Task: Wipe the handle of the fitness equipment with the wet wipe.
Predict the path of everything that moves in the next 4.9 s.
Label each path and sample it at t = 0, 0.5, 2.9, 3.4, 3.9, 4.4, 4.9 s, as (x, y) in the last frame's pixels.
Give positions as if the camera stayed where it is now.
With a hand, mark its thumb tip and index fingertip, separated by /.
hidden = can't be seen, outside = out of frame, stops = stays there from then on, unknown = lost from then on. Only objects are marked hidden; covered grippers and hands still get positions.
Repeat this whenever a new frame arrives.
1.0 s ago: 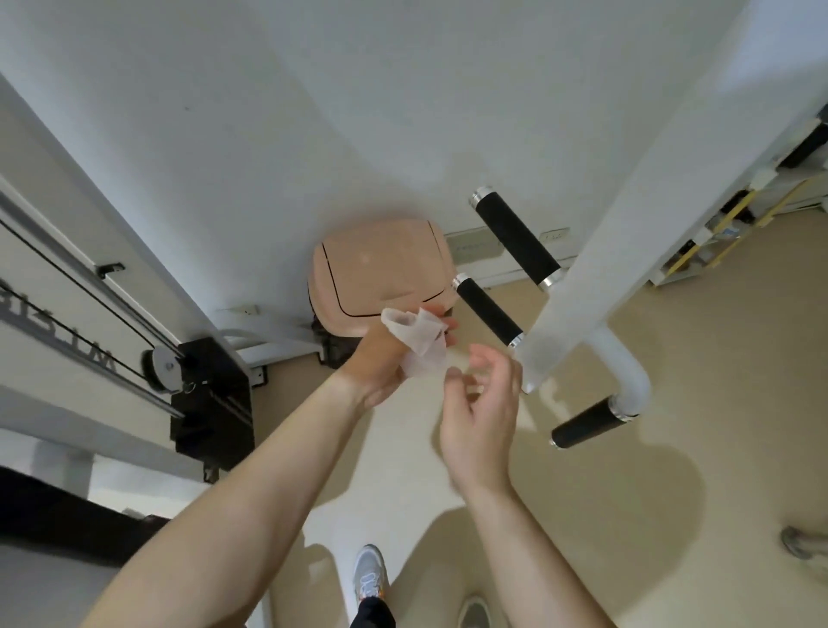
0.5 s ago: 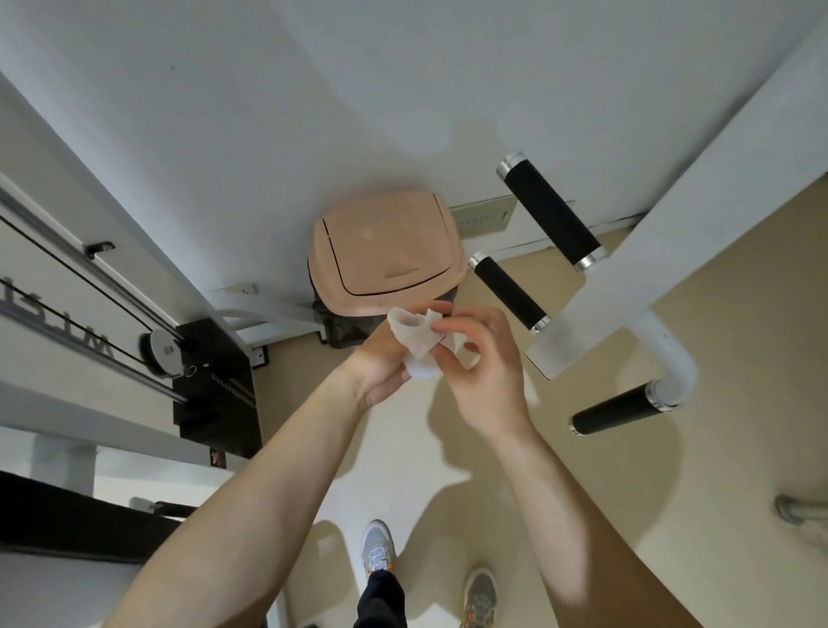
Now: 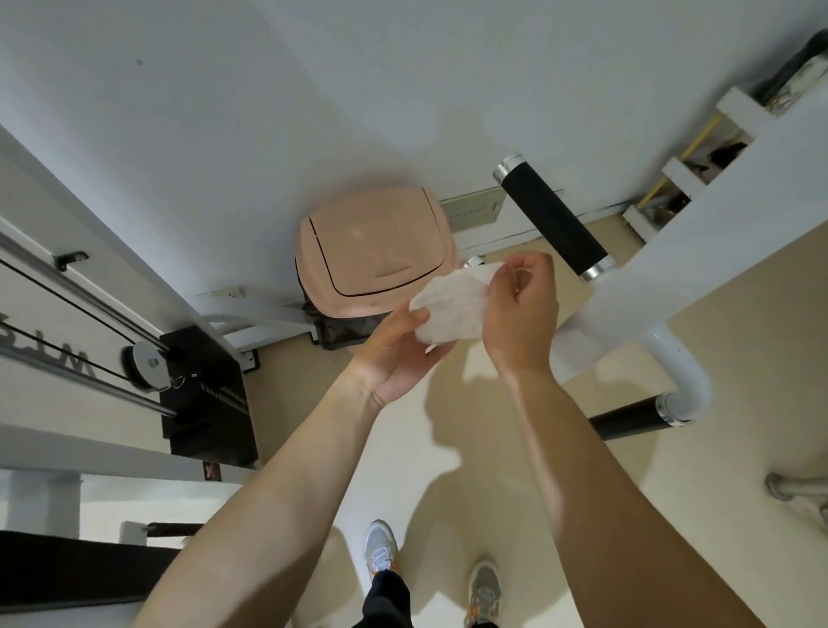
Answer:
white wet wipe: (454, 306) (491, 292) hidden hidden hidden hidden hidden
left hand: (440, 311)/(451, 290) (477, 318)/(455, 308) unknown
right hand: (507, 267)/(503, 262) (539, 236)/(537, 245) (629, 238)/(703, 257) (627, 238)/(704, 257) (626, 236)/(705, 255) (622, 239)/(703, 257) (624, 244)/(708, 261)

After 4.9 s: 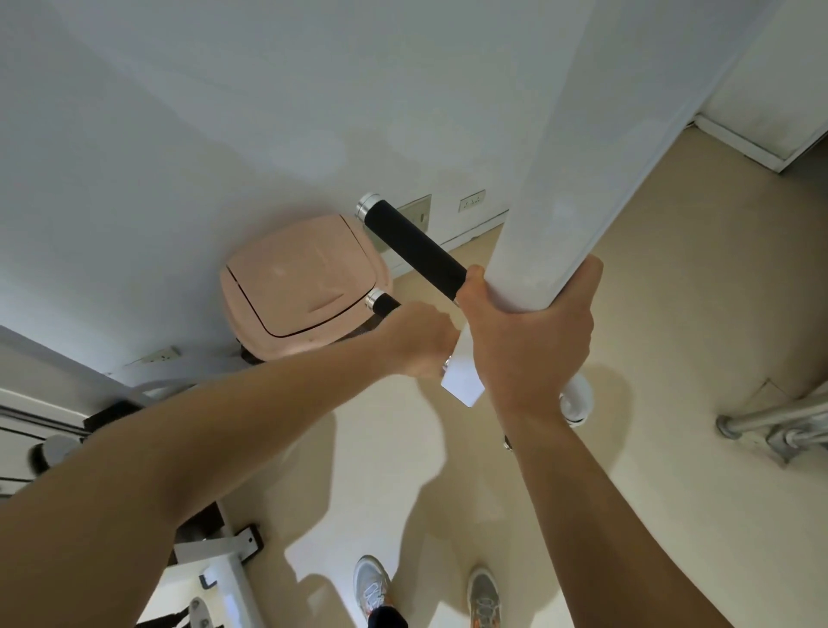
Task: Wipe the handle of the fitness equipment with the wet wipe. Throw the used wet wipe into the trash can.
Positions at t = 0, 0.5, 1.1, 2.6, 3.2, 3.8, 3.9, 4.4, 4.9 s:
white wet wipe: hidden hidden (367, 347) (363, 355) (353, 355) (343, 355) (345, 388) (254, 383) (306, 326)
left hand: (434, 352)/(429, 350) (397, 323)/(390, 319) (397, 354)/(399, 347) (396, 367)/(400, 352) (436, 356)/(428, 344) (342, 331)/(338, 326) (338, 363)/(344, 359) (240, 385)/(243, 370) (270, 346)/(270, 342)
right hand: (471, 268)/(545, 272) (466, 277)/(540, 279) (459, 278)/(529, 278) (451, 286)/(524, 285) (469, 267)/(542, 267) (497, 268)/(591, 232) (459, 351)/(523, 305) (251, 390)/(248, 394) (316, 327)/(312, 328)

